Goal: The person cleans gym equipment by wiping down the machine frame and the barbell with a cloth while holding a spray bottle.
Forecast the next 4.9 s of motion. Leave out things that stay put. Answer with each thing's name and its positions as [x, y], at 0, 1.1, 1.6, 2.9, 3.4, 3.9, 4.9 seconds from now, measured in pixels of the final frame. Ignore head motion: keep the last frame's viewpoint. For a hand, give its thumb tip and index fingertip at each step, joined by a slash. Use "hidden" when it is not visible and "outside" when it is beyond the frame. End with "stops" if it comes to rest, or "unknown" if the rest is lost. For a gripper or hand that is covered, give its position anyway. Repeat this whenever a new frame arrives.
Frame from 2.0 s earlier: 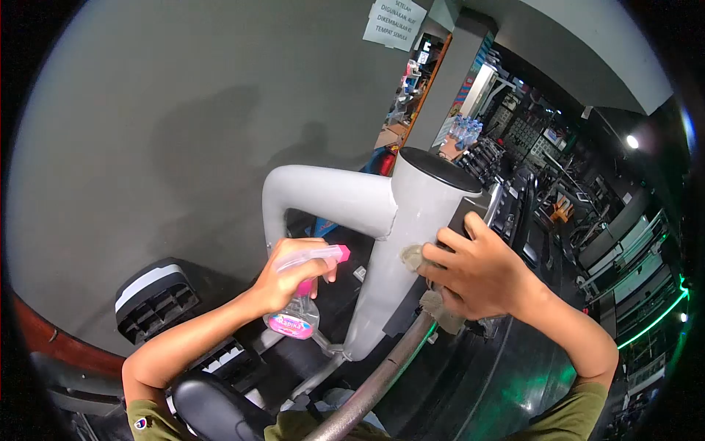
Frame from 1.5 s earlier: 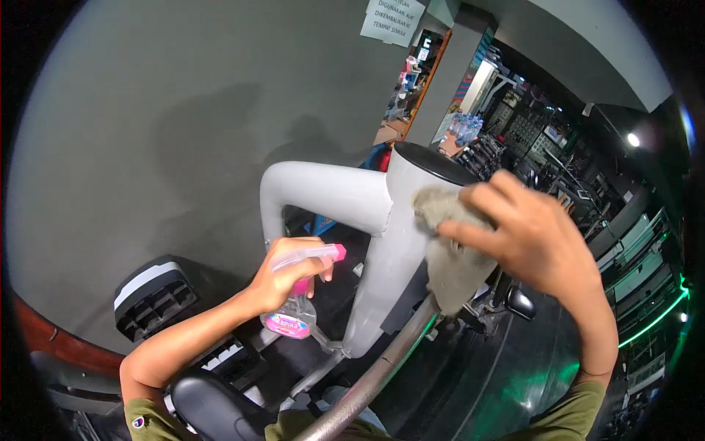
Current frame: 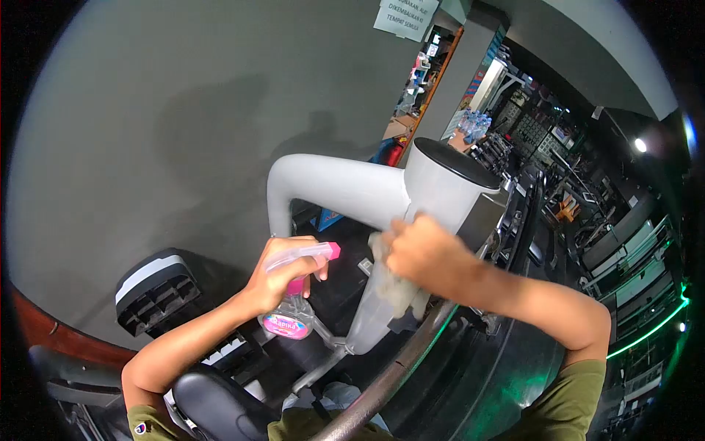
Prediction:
clear spray bottle with pink nozzle: [291, 300] [298, 301] [389, 319] [483, 392] [442, 358] [425, 385] [428, 394]
grey-green cleaning cloth: [397, 278] [419, 282] [524, 238] [467, 286] [446, 312] [417, 320] [424, 322]
left hand: [318, 256]/[322, 271] [335, 255]/[341, 268] [459, 261]/[433, 270] [493, 348]/[472, 357] [448, 330]/[434, 344] [424, 362]/[413, 367] [426, 372]/[420, 375]
right hand: [404, 257]/[408, 259] [451, 269]/[458, 269] [528, 245]/[537, 224] [477, 280]/[480, 265] [463, 316]/[457, 301] [421, 318]/[427, 308] [434, 322]/[421, 307]

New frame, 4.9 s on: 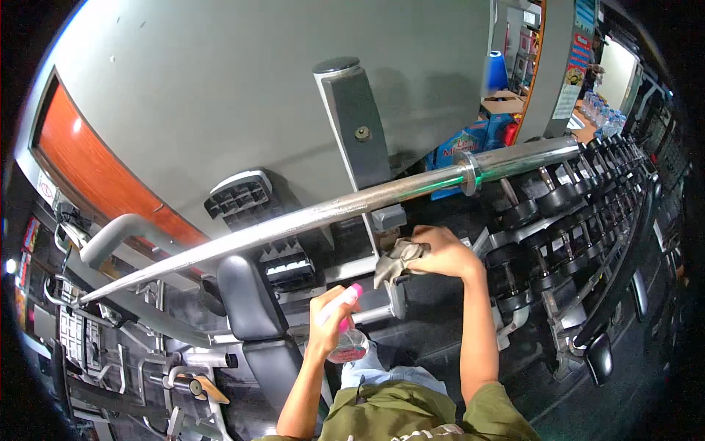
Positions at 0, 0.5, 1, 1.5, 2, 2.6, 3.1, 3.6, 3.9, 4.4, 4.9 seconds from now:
clear spray bottle with pink nozzle: [344, 326] [337, 310] [301, 281] [277, 240] [384, 143] [413, 137] [444, 197] [433, 202] [428, 200] [426, 198] [431, 201]
grey-green cleaning cloth: [399, 260] [382, 254] [427, 246] [422, 79] [384, 63] [373, 80] [351, 79] [333, 64] [364, 133] [359, 168] [365, 170]
left hand: [350, 297]/[355, 306] [339, 283]/[348, 288] [312, 258]/[322, 264] [298, 205]/[294, 225] [390, 98]/[369, 136] [400, 69]/[380, 104] [395, 145]/[403, 169] [397, 160]/[401, 179] [393, 164]/[395, 182] [400, 169]/[394, 187] [410, 185]/[397, 189]
right hand: [407, 264]/[405, 245] [400, 251]/[396, 235] [438, 244]/[445, 204] [428, 72]/[404, 46] [382, 55]/[365, 31] [373, 69]/[358, 51] [367, 109]/[368, 74] [331, 60]/[319, 50] [369, 147]/[357, 132] [365, 198]/[360, 171] [366, 192]/[372, 176]

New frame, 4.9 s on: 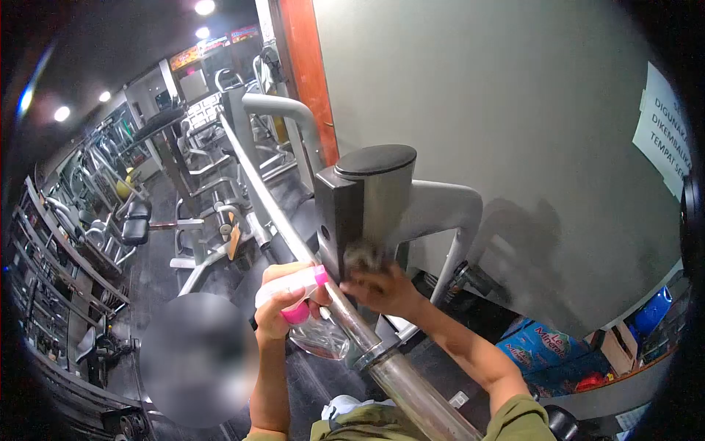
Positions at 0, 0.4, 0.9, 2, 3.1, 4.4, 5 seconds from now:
clear spray bottle with pink nozzle: [308, 321] [304, 322] [311, 318] [289, 355] [270, 328] [300, 380] [325, 393]
grey-green cleaning cloth: [367, 262] [355, 200] [417, 194] [376, 298] [387, 304] [450, 388] [409, 378]
left hand: [294, 293]/[322, 292] [289, 291]/[321, 289] [309, 292]/[327, 293] [320, 337]/[316, 339] [279, 312]/[303, 321] [330, 388]/[327, 375] [350, 372]/[344, 369]
right hand: [358, 274]/[349, 269] [344, 255]/[329, 238] [395, 213]/[404, 190] [379, 305]/[348, 260] [370, 297]/[399, 282] [448, 399]/[443, 358] [411, 392]/[389, 375]

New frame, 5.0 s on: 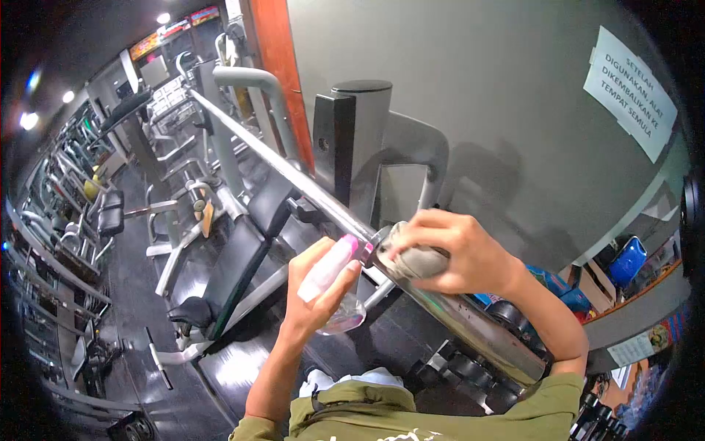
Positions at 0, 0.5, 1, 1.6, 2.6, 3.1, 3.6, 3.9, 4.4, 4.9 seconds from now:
clear spray bottle with pink nozzle: [336, 292] [338, 278] [345, 277] [349, 281] [351, 288] [344, 284] [356, 268] [352, 274] [350, 283] [347, 276]
grey-green cleaning cloth: [413, 256] [416, 246] [386, 281] [422, 250] [473, 280] [481, 287] [475, 299] [397, 308] [477, 315] [504, 299]
left hand: [359, 261]/[351, 265] [373, 253]/[359, 244] [370, 253]/[357, 248] [372, 254]/[359, 246] [367, 259]/[355, 252] [371, 256]/[353, 251] [387, 241]/[365, 242] [381, 246]/[365, 242] [374, 252]/[359, 248] [373, 246]/[356, 243]
right hand: [417, 275]/[396, 251] [416, 259]/[408, 231] [399, 288]/[378, 281] [421, 266]/[407, 243] [476, 292]/[461, 278] [485, 305]/[469, 289] [476, 319]/[458, 299] [408, 300]/[396, 294] [471, 317]/[457, 303] [499, 323]/[494, 297]

